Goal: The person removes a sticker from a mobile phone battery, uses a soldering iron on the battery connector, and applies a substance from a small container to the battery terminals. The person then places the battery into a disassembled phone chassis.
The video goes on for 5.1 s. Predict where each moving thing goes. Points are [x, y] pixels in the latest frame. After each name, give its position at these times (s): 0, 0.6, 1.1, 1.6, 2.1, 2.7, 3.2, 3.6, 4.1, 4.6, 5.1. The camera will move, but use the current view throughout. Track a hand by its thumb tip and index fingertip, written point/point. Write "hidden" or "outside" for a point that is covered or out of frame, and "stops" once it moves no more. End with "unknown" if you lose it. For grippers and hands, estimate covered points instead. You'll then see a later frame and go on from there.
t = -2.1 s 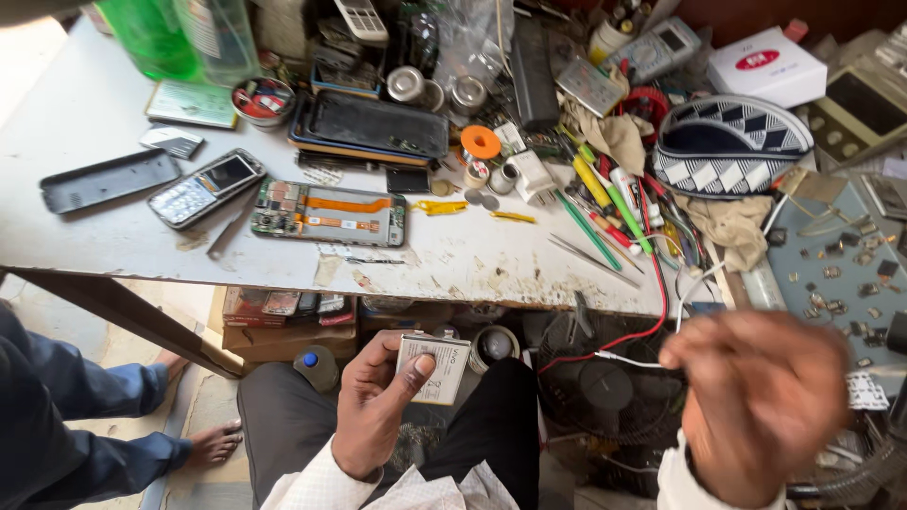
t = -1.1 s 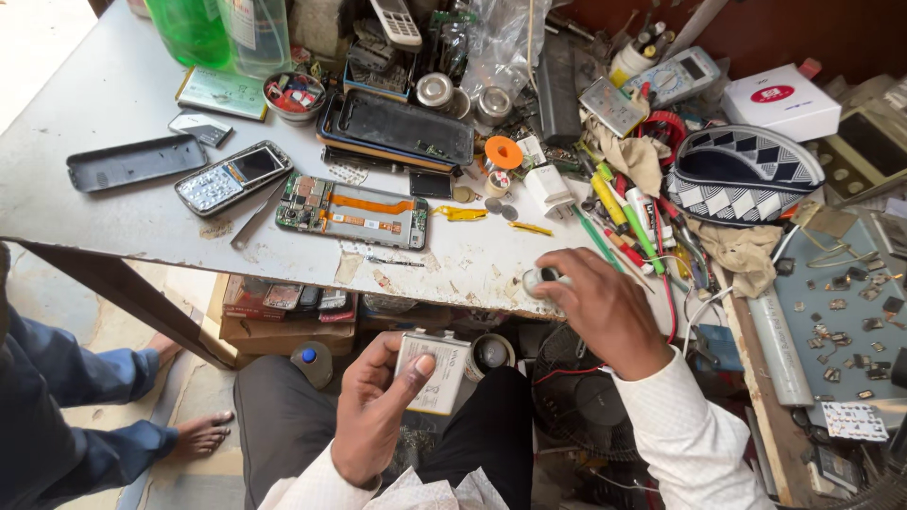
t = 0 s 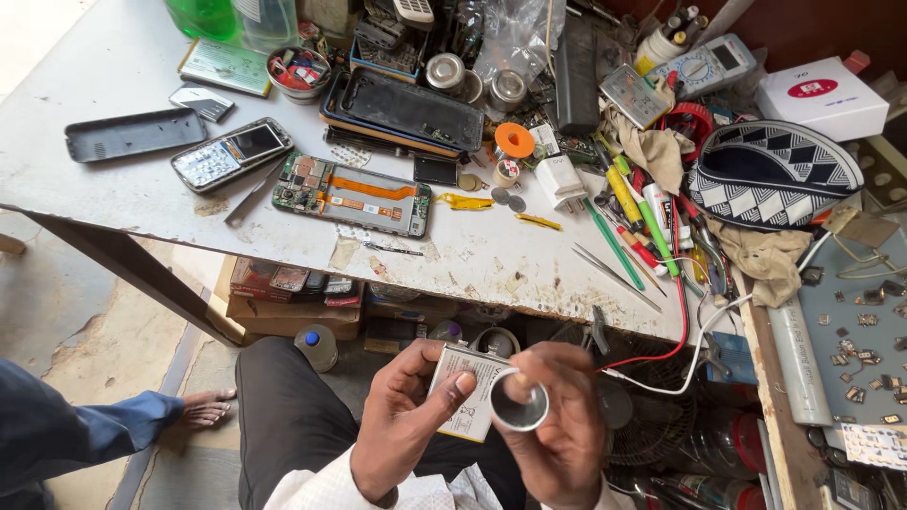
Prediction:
small metal magnifying loupe: [519, 401] [500, 380] [499, 383] [496, 384] [495, 386] [499, 382] [507, 386] [511, 394] stops
left hand: [465, 378]/[469, 367] [461, 367]/[449, 362] [461, 367]/[446, 362] [462, 367]/[449, 360] [462, 366]/[455, 356] [462, 361]/[458, 352] [467, 362]/[466, 344] [476, 371]/[486, 332] [475, 369]/[483, 330] [475, 374]/[487, 330] [476, 374]/[492, 335]
right hand: [501, 411]/[532, 362] [480, 394]/[516, 346] [480, 397]/[514, 349] [480, 399]/[511, 350] [482, 400]/[513, 351] [483, 397]/[515, 347] [490, 398]/[526, 349] [494, 403]/[532, 357] stops

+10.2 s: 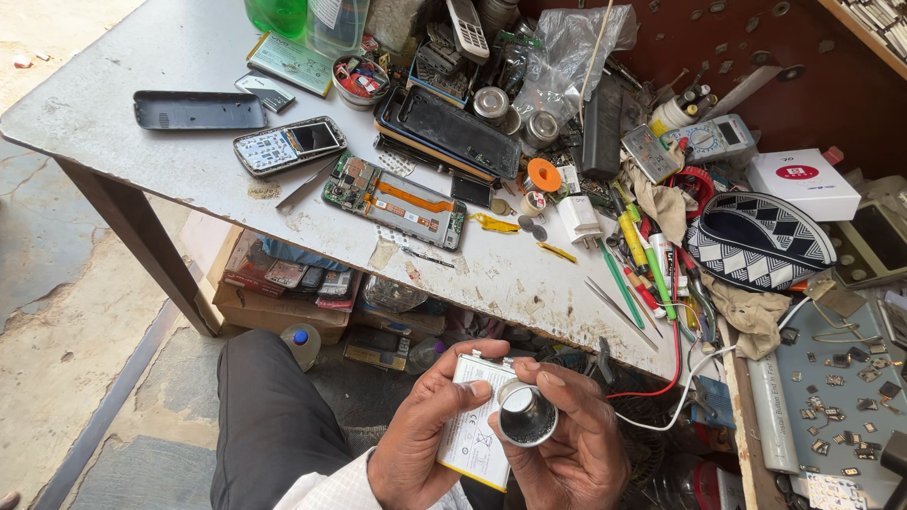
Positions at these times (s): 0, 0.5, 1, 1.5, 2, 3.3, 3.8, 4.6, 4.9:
small metal magnifying loupe: [526, 415] [526, 415] [529, 412] [530, 407] [546, 395] [598, 265] stops
left hand: [481, 389]/[500, 348] [483, 388]/[501, 351] [485, 386]/[501, 350] [489, 388]/[506, 345] [490, 386]/[506, 343] [488, 400]/[496, 361] [481, 409]/[489, 367] [472, 396]/[479, 362] [473, 393]/[479, 363]
right hand: [504, 423]/[545, 378] [503, 422]/[543, 376] [506, 422]/[545, 373] [508, 419]/[549, 370] [530, 403]/[572, 357] [534, 385]/[545, 341] [514, 390]/[519, 349] [506, 409]/[532, 361] [505, 405]/[530, 364]

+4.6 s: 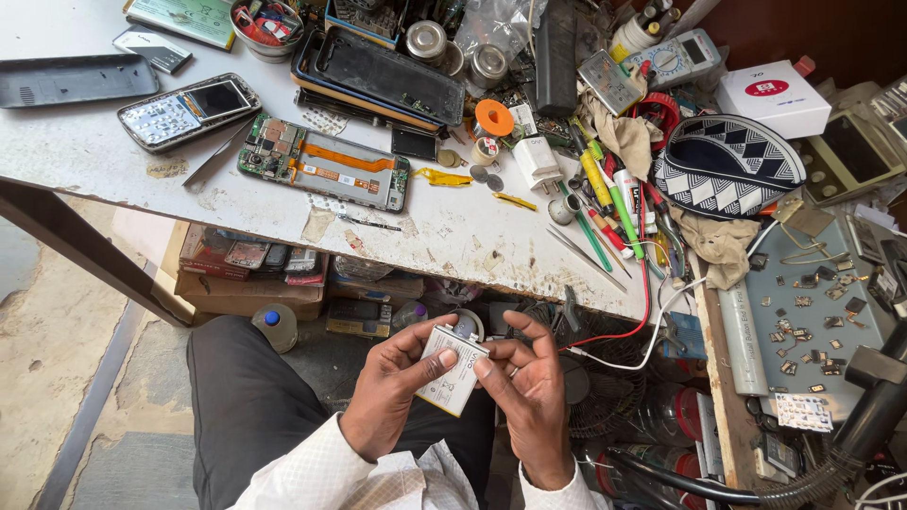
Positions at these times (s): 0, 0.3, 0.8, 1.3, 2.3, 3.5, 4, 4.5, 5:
silver phone battery: [451, 370] [450, 365] [490, 329] [480, 268] [482, 259] stops
thin battery connector circuit strip: [371, 224] [371, 224] [371, 224] [371, 224] [371, 224] [462, 329] [450, 353] [437, 355] [436, 355]
left hand: [450, 356]/[455, 320] [450, 352]/[455, 322] [449, 357]/[433, 299] [423, 360]/[420, 331] [391, 299]/[394, 277] [401, 343]/[426, 314] [407, 365]/[399, 320] [412, 359]/[419, 351] [414, 359]/[419, 347]
right hand: [484, 364]/[507, 314] [483, 360]/[506, 317] [507, 348]/[519, 343] [483, 303]/[489, 294] [479, 344]/[502, 331] [462, 362]/[469, 336] [455, 377]/[457, 359] [448, 379]/[449, 359] [455, 382]/[457, 368]

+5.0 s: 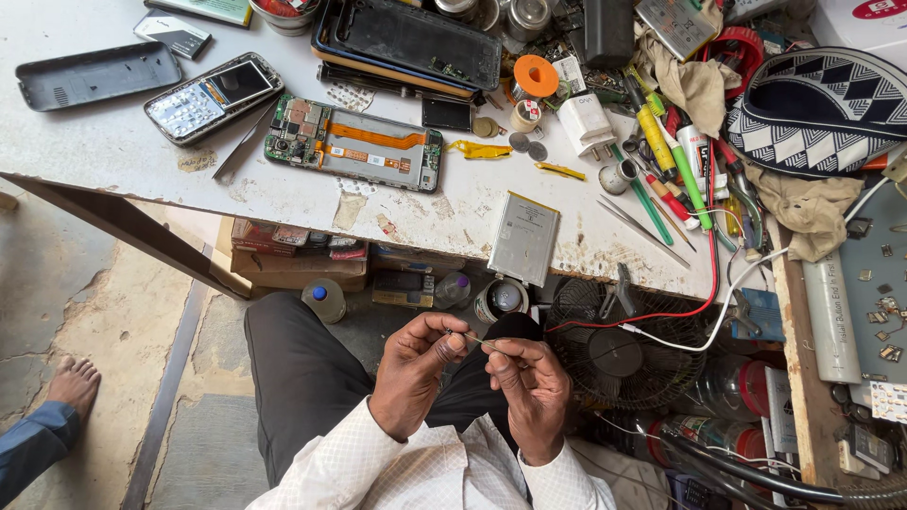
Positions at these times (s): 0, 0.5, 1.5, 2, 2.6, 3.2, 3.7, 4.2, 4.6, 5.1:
silver phone battery: [524, 238] [524, 238] [524, 238] [524, 238] [524, 238] [524, 238] [531, 243] [516, 224] stops
thin battery connector circuit strip: [476, 340] [481, 338] [491, 297] [490, 296] [487, 302] [480, 307] [448, 304] [442, 299] [454, 281] [477, 287]
left hand: [456, 337]/[461, 325] [460, 340]/[469, 332] [469, 297]/[477, 285] [469, 298]/[474, 286] [467, 304]/[471, 291] [454, 318]/[459, 302] [416, 313]/[425, 298] [410, 313]/[417, 298] [424, 299]/[430, 284] [451, 302]/[461, 286]
right hand: [499, 360]/[500, 346] [506, 356]/[507, 342] [519, 315]/[514, 300] [516, 315]/[511, 301] [512, 321]/[509, 307] [522, 313]/[521, 290] [552, 269]/[551, 241] [504, 197]/[506, 182] [522, 191]/[521, 173] [508, 289]/[506, 272]

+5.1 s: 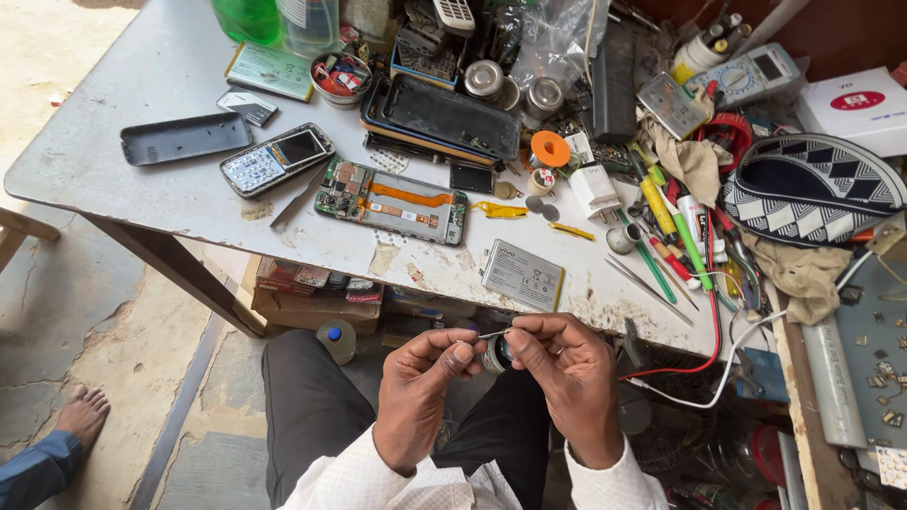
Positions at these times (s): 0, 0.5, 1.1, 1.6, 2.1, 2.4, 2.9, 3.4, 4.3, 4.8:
thin battery connector circuit strip: [490, 334] [494, 344] [493, 338] [488, 341] [481, 354] [481, 351] [464, 324] [467, 317] [479, 317] [480, 308]
left hand: [463, 349]/[473, 334] [463, 359]/[477, 343] [460, 356]/[468, 345] [463, 357]/[471, 347] [469, 367]/[471, 352] [471, 364]/[474, 350] [451, 334]/[457, 319] [451, 324]/[457, 309] [464, 328]/[474, 310] [466, 325]/[477, 313]
right hand: [519, 339]/[516, 322] [528, 344]/[517, 335] [529, 338]/[518, 330] [526, 341]/[514, 335] [515, 347]/[501, 347] [511, 348]/[495, 349] [508, 327]/[532, 291] [520, 314]/[536, 279] [483, 347]/[499, 320] [485, 342]/[497, 319]

